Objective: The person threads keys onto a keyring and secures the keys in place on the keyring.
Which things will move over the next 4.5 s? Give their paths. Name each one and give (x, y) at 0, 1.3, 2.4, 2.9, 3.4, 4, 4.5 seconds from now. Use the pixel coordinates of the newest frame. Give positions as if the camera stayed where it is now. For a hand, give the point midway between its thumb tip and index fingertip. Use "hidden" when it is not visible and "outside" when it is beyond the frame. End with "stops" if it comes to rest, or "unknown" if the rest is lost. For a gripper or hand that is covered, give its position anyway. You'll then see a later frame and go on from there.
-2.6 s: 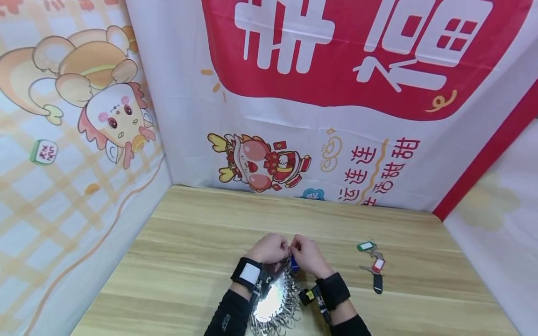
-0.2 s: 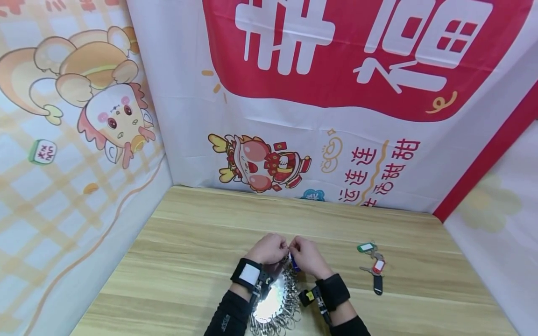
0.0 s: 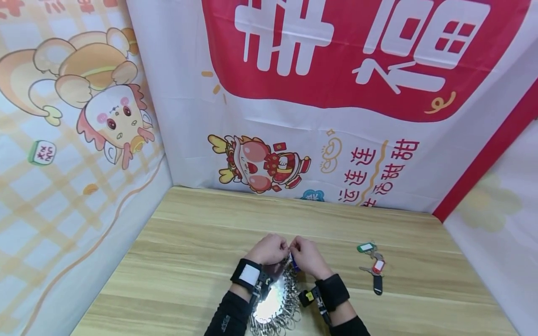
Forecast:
key with blue tag: (295, 264) (296, 264) (296, 262) (294, 263) (306, 252) (307, 255) (309, 256)
left hand: (282, 253) (282, 254) (283, 255) (285, 253) (284, 249) (274, 261) (290, 271)
right hand: (287, 248) (288, 248) (290, 246) (288, 248) (298, 254) (304, 246) (365, 236)

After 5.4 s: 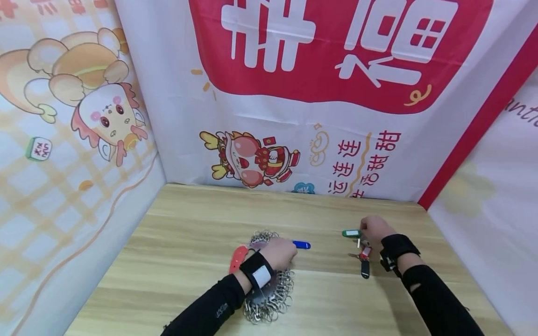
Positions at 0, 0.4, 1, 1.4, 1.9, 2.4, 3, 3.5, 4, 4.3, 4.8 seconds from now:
key with green tag: (351, 233) (355, 222) (311, 244) (303, 253) (298, 257) (298, 253) (296, 255) (295, 256) (295, 260) stops
left hand: (285, 261) (283, 257) (281, 251) (281, 249) (277, 250) (280, 247) (283, 247) (278, 250) stops
right hand: (358, 231) (352, 215) (307, 232) (291, 241) (289, 245) (283, 243) (282, 248) stops

